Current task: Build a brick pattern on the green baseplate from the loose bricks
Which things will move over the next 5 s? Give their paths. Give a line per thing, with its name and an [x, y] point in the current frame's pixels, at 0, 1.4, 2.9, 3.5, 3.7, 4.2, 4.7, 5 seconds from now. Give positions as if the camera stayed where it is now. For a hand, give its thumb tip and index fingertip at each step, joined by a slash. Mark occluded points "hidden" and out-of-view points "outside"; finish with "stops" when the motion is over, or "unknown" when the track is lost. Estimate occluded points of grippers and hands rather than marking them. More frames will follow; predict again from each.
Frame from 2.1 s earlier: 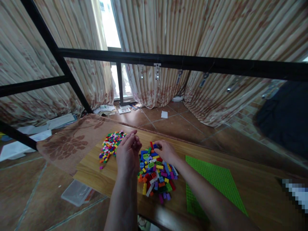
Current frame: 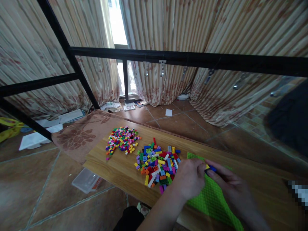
yellow brick: [207, 167] hidden [191, 155] [208, 175] [205, 175] [206, 175] [208, 175] [208, 175]
grey brick: hidden hidden [195, 158] [223, 179] [222, 181] [219, 181] [217, 179] [220, 179]
left hand: [205, 166]/[211, 175] [151, 150]/[155, 150] [196, 162]/[193, 155] [202, 176]/[210, 174] [201, 176]/[207, 174] [203, 177]/[207, 175] [206, 177]/[210, 175] [206, 176]/[210, 175]
right hand: [208, 172]/[205, 162] [183, 168]/[180, 164] [198, 153]/[194, 151] [226, 179]/[221, 175] [229, 185]/[221, 178] [219, 184]/[213, 178] [218, 183]/[214, 178] [223, 179]/[217, 178]

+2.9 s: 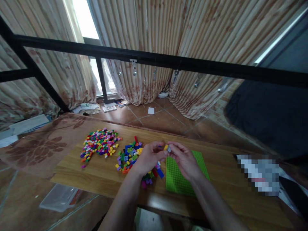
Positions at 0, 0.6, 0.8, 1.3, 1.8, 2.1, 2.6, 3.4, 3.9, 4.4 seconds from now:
yellow brick: [166, 148] [182, 163] [181, 163] [181, 163] [183, 163] [183, 163] [183, 163] [179, 158] [178, 155] [176, 154]
grey brick: [169, 150] [193, 163] [193, 165] [191, 165] [190, 165] [192, 164] [192, 164] [189, 163] [183, 163] [183, 162]
left hand: [169, 153]/[168, 148] [178, 164]/[185, 161] [177, 165]/[182, 162] [179, 165]/[183, 163] [181, 164]/[185, 163] [181, 164]/[185, 163] [181, 164]/[184, 162] [177, 160]/[180, 159] [174, 157]/[177, 155] [174, 156]/[176, 155]
right hand: [171, 145]/[168, 144] [195, 163]/[192, 160] [198, 167]/[192, 162] [192, 168]/[187, 164] [191, 168]/[188, 164] [194, 163]/[189, 163] [193, 164]/[190, 162] [192, 165]/[187, 162] [185, 164]/[181, 163] [184, 164]/[180, 162]

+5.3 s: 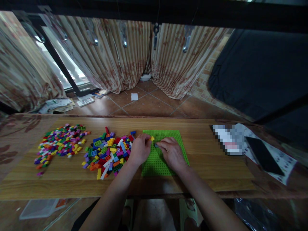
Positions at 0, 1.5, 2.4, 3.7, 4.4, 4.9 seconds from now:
yellow brick: [152, 138] [163, 142] [168, 147] stops
left hand: [149, 141]/[151, 140] [160, 145]/[165, 141] [157, 149]/[161, 149] [160, 149]/[165, 148] [163, 149]/[164, 147] [163, 149]/[164, 148]
right hand: [158, 146]/[154, 146] [168, 147]/[166, 136] [170, 149]/[165, 147] [167, 148]/[163, 140] [167, 148]/[163, 141] [169, 145]/[167, 146]

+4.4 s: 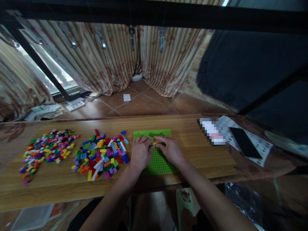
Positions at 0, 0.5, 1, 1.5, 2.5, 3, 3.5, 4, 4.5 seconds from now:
left hand: [153, 146]/[154, 144] [153, 146]/[153, 145] [153, 146]/[153, 146] [153, 146]/[154, 145] [137, 143]/[142, 137] [140, 142]/[145, 137] [149, 143]/[154, 140] [157, 147]/[166, 141] [158, 143]/[165, 141]
right hand: [156, 144]/[153, 138] [158, 141]/[157, 143] [157, 142]/[157, 143] [157, 142]/[157, 143] [155, 145]/[152, 141] [152, 144]/[150, 144] [155, 145]/[152, 145] [156, 148]/[154, 149] [158, 147]/[154, 146]

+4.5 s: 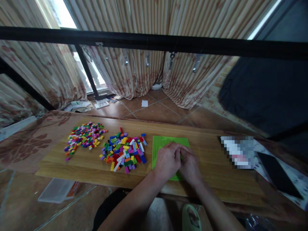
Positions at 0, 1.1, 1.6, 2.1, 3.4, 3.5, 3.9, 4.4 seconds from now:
left hand: [179, 150]/[185, 150] [182, 167]/[174, 149] [182, 166]/[173, 149] [181, 167]/[174, 150] [164, 151]/[167, 146] [164, 150]/[166, 146] [165, 152]/[167, 147] [168, 160]/[171, 154]

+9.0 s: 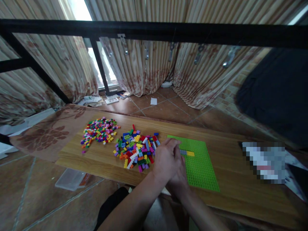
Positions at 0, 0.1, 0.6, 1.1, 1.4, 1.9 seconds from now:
blue brick: hidden hidden [187, 160] [186, 160] [183, 159] [181, 157]
left hand: [177, 147]/[184, 144] [174, 144]/[180, 141] [172, 147]/[175, 142] [174, 151]/[177, 151] [176, 153]/[178, 150] [175, 154]/[179, 150]
right hand: [164, 158]/[160, 151] [168, 161]/[166, 157] [189, 163]/[188, 161] [187, 163]/[187, 159] [182, 164]/[183, 158] [185, 162]/[182, 158]

